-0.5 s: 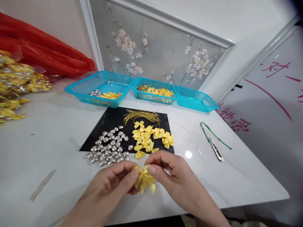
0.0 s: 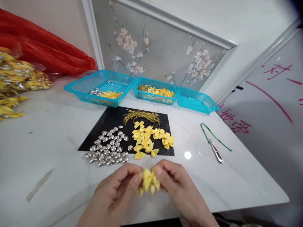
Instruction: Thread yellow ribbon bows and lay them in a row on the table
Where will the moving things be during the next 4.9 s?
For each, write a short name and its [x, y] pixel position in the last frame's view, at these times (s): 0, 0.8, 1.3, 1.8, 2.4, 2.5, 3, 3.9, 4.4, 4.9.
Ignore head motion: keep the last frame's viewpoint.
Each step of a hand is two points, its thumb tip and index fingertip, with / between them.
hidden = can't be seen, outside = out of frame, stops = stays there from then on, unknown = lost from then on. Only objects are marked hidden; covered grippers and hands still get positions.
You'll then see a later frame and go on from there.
yellow ribbon bow: [149, 177] hidden hidden hidden [173, 163] [173, 163] [173, 163] [173, 163] hidden hidden
yellow ribbon bow: [153, 152] [153, 152] [151, 152] [144, 171] [142, 191] [139, 192] [142, 184] [144, 185] [168, 161] [145, 162]
left hand: [143, 171]/[142, 179] [140, 173]/[140, 161] [131, 169]/[132, 162] [143, 167]/[142, 170] [149, 175]/[150, 181] [147, 174]/[149, 181] [141, 177]/[141, 179] [142, 184]/[141, 188] [135, 172]/[134, 166] [119, 169]/[118, 166]
right hand: [156, 163]/[160, 182] [167, 151]/[160, 147] [163, 151]/[156, 153] [149, 167]/[152, 182] [145, 178]/[143, 181] [148, 177]/[147, 183] [150, 174]/[143, 175] [146, 178]/[149, 198] [172, 154]/[175, 165] [153, 157]/[152, 167]

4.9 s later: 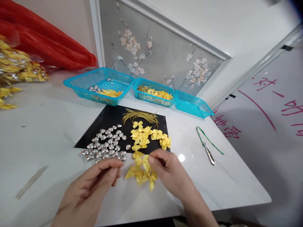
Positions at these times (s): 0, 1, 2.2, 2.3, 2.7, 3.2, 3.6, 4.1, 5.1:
yellow ribbon bow: [143, 161] [135, 168] stops
yellow ribbon bow: [137, 154] [136, 156] [137, 162] [138, 163] [140, 165] [133, 171] [135, 170] stops
left hand: [117, 168]/[116, 165] [114, 170]/[117, 168] [135, 156]/[136, 159] [135, 155]/[135, 163] [138, 158]/[137, 162] [138, 166]/[138, 159] [138, 163]/[139, 168] [135, 160]/[132, 174] [135, 169]/[134, 182]
right hand: [151, 157]/[150, 166] [143, 150]/[137, 151] [145, 150]/[145, 155] [152, 148]/[147, 153] [146, 153]/[145, 167] [143, 161]/[136, 157] [141, 165]/[140, 172] [143, 162]/[138, 161] [143, 164]/[143, 183]

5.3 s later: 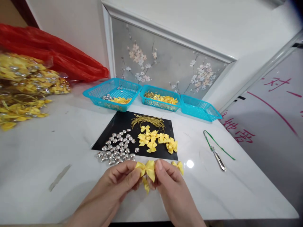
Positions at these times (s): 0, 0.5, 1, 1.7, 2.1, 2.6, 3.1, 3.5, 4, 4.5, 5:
yellow ribbon bow: [146, 169] [145, 171] [168, 154] [154, 161] stops
yellow ribbon bow: [151, 146] [151, 146] [151, 146] [151, 146] [149, 144] [146, 164] [143, 165] [146, 172] [142, 173] [169, 155] [167, 159]
left hand: [144, 167]/[144, 179] [142, 166]/[144, 174] [129, 156]/[131, 154] [132, 156]/[132, 156] [131, 155]/[133, 157] [141, 158]/[144, 163] [137, 157]/[138, 161] [142, 163]/[138, 179] [136, 161]/[140, 170] [135, 160]/[136, 162] [130, 161]/[131, 160]
right hand: [157, 160]/[154, 183] [149, 165]/[150, 181] [173, 152]/[173, 161] [165, 149]/[161, 151] [158, 145]/[153, 150] [143, 157]/[147, 158] [147, 164]/[148, 172] [147, 168]/[146, 176] [148, 165]/[149, 181] [173, 152]/[175, 163] [174, 153]/[171, 159]

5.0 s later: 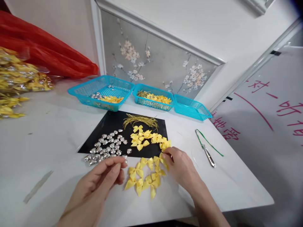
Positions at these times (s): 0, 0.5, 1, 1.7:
yellow ribbon bow: [143, 145] [141, 146] [136, 166] [128, 179]
left hand: [121, 165]/[122, 163] [119, 165]/[121, 164] [121, 165]/[128, 166] [138, 181]/[138, 176]
right hand: [167, 154]/[164, 160] [148, 143]/[145, 141] [149, 155]/[144, 163] [141, 171]/[138, 174]

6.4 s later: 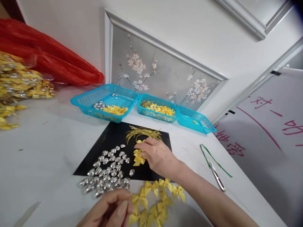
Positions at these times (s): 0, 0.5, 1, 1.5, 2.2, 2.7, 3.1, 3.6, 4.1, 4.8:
yellow ribbon bow: [139, 158] [145, 165] [147, 209] [148, 213] [144, 212] [144, 216] [145, 215] [182, 188] [179, 197] [180, 201]
right hand: [142, 154]/[134, 149] [150, 161]/[151, 165] [162, 207]/[155, 223] [154, 213]/[148, 219] [146, 223]/[146, 218] [156, 210]/outside [160, 212]/outside [191, 179]/[188, 191] [188, 194]/[188, 204] [145, 162]/[141, 164]

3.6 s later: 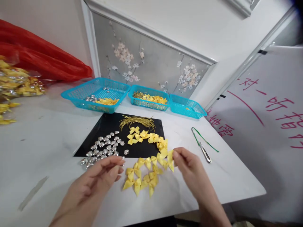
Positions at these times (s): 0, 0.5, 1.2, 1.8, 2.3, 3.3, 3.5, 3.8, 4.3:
yellow ribbon bow: [167, 161] [168, 170] [168, 174] [169, 177] stops
yellow ribbon bow: [132, 139] [132, 139] [130, 142] [130, 139] [130, 172] [132, 183] [132, 179] [132, 183] [132, 193]
left hand: [121, 166]/[118, 162] [113, 163]/[114, 161] [110, 170]/[116, 167] [109, 170]/[116, 170] [124, 169]/[127, 165] [130, 177]/[131, 177] [129, 172]/[127, 171] [129, 177]/[125, 180] [133, 182]/[132, 188]
right hand: [172, 152]/[171, 162] [173, 166]/[174, 174] [136, 146]/[133, 148] [138, 142]/[136, 148] [133, 178]/[138, 184] [137, 169]/[141, 189] [131, 185]/[134, 193] [127, 191]/[136, 200] [130, 188]/[135, 189]

